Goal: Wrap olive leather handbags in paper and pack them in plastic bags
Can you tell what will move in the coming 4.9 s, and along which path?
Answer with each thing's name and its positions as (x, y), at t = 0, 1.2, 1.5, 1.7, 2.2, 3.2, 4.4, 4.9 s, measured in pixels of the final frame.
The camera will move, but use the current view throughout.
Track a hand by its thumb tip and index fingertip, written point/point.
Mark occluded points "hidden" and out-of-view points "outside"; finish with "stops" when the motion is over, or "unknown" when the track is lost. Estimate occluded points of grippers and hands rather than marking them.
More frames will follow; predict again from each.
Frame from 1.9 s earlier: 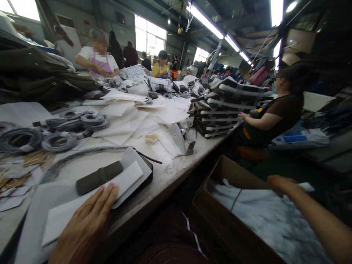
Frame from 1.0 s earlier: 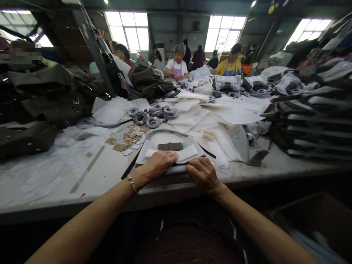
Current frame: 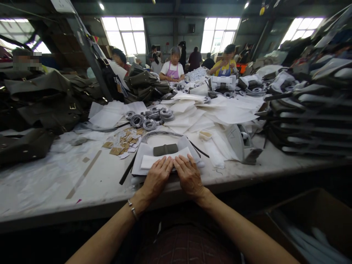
olive handbag with white paper and foam padding: (166, 155) (156, 153) (154, 151) (155, 150) (156, 151) (156, 153) (154, 147) (154, 147)
small yellowish plastic tub: (205, 136) (205, 136) (205, 136) (205, 136) (205, 136) (205, 136) (194, 130) (185, 132)
left hand: (166, 170)/(173, 161) (166, 163)/(168, 153) (162, 161)/(166, 154) (161, 163)/(166, 156) (165, 166)/(167, 158) (163, 162)/(168, 154) (158, 165)/(164, 156) (157, 165)/(165, 156)
right hand: (179, 169)/(171, 161) (173, 160)/(164, 153) (169, 161)/(162, 152) (171, 162)/(167, 157) (169, 167)/(167, 158) (173, 166)/(168, 154) (196, 135)/(190, 130) (206, 132)/(206, 133)

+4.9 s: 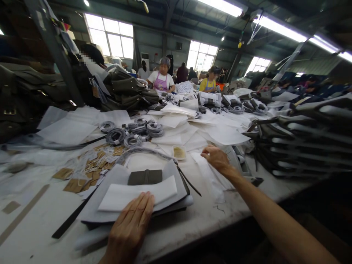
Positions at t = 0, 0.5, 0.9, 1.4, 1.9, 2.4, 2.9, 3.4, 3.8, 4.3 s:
olive handbag with white paper and foam padding: (141, 191) (141, 192) (142, 193) (142, 195) (142, 195) (142, 195) (135, 192) (130, 194) (132, 194) (136, 195)
translucent white paper strip: (213, 169) (216, 170) (218, 171) (215, 238) (164, 249) (172, 195) (160, 196) (150, 200) (150, 199) (164, 205)
left hand: (144, 214)/(155, 197) (145, 213)/(155, 198) (145, 214)/(155, 199) (150, 217)/(158, 201) (152, 217)/(159, 203) (154, 216)/(159, 201) (139, 213)/(154, 198) (118, 218)/(135, 202) (120, 217)/(137, 203) (141, 215)/(155, 199)
right hand: (202, 155)/(202, 155) (222, 172)/(224, 176) (226, 175)/(226, 177) outside (169, 175)/(168, 172) (159, 159)/(159, 161) (183, 152)/(184, 156) (159, 165)/(155, 158) (164, 165)/(163, 168) unknown

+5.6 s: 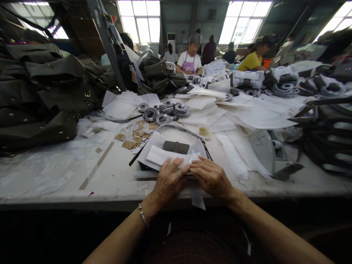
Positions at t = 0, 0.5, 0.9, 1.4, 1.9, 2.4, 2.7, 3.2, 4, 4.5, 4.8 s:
translucent white paper strip: (196, 187) (197, 188) (198, 187) (198, 186) (196, 179) (196, 179) (195, 185) (195, 184) (193, 159) (191, 161) (192, 162)
left hand: (184, 175)/(189, 164) (186, 175)/(194, 168) (187, 175)/(193, 169) (188, 177)/(196, 173) (188, 178)/(197, 173) (189, 177)/(197, 173) (188, 177)/(197, 172) (190, 177)/(198, 172) (188, 176)/(191, 169) (191, 176)/(194, 170) (192, 178)/(195, 170)
right hand: (196, 172)/(189, 173) (195, 175)/(193, 178) (192, 173)/(189, 163) (207, 204)/(202, 193) (198, 194)/(195, 183) (196, 214)/(191, 191) (200, 198)/(192, 196) (199, 194)/(193, 199) (192, 165)/(192, 167) (192, 164)/(194, 166) (191, 163)/(194, 165)

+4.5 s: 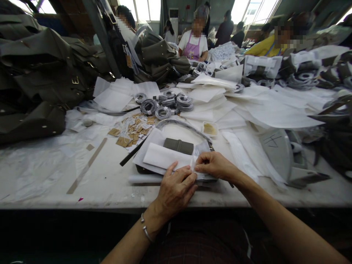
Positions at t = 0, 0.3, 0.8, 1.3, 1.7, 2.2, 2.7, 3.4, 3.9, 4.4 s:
piece of clear tape: hidden hidden hidden hidden (313, 160) (307, 203) (199, 168) (189, 167) hidden hidden
left hand: (195, 184)/(198, 176) (195, 186)/(199, 176) (202, 190)/(203, 172) (198, 184)/(203, 172) (197, 183)/(202, 171) (200, 187)/(203, 173) (202, 193)/(205, 173) (200, 186)/(204, 171) stops
right hand: (195, 168)/(197, 170) (194, 167)/(197, 169) (217, 159)/(217, 152) (324, 158)/(322, 166) (316, 156)/(320, 161) (307, 196)/(307, 200) (206, 175)/(207, 173) (194, 171)/(195, 167) (194, 153)/(184, 136) (195, 156)/(193, 140)

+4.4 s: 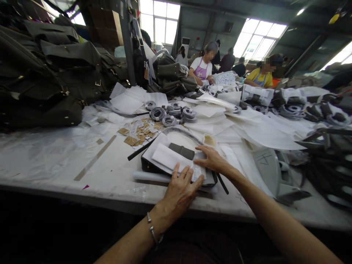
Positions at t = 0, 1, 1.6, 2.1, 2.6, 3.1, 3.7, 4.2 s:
olive handbag with white paper and foam padding: (179, 160) (178, 160) (181, 156) (187, 160) (186, 158) stops
white foam tube: (174, 181) (174, 180) (176, 176) (182, 183) (183, 178) (185, 179) (185, 180) (185, 174)
translucent white paper strip: (199, 172) (200, 168) (202, 158) (212, 161) (209, 164) (208, 164) (207, 164) (209, 162)
left hand: (198, 189)/(204, 176) (199, 194)/(199, 171) (168, 162)/(169, 153) (175, 177)/(180, 163) (166, 164)/(171, 163) (162, 170)/(169, 165) (166, 175)/(170, 167) (165, 169)/(173, 163)
right hand: (196, 162)/(195, 148) (198, 178)/(198, 152) (201, 175)/(193, 162) (182, 183)/(179, 159) (179, 173)/(176, 160) (176, 178)/(175, 161) (175, 175)/(172, 163) (173, 169)/(172, 160)

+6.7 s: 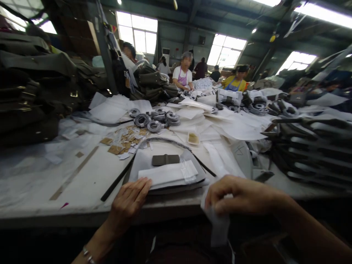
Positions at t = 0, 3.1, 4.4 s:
olive handbag with white paper and foam padding: (166, 171) (165, 155) (174, 164)
white foam tube: (169, 190) (174, 160) (182, 181)
translucent white paper strip: (188, 171) (180, 149) (196, 163)
translucent white paper strip: (217, 216) (135, 162) (157, 202)
left hand: (145, 192)/(154, 182) (138, 178)/(138, 165) (157, 185)/(162, 176)

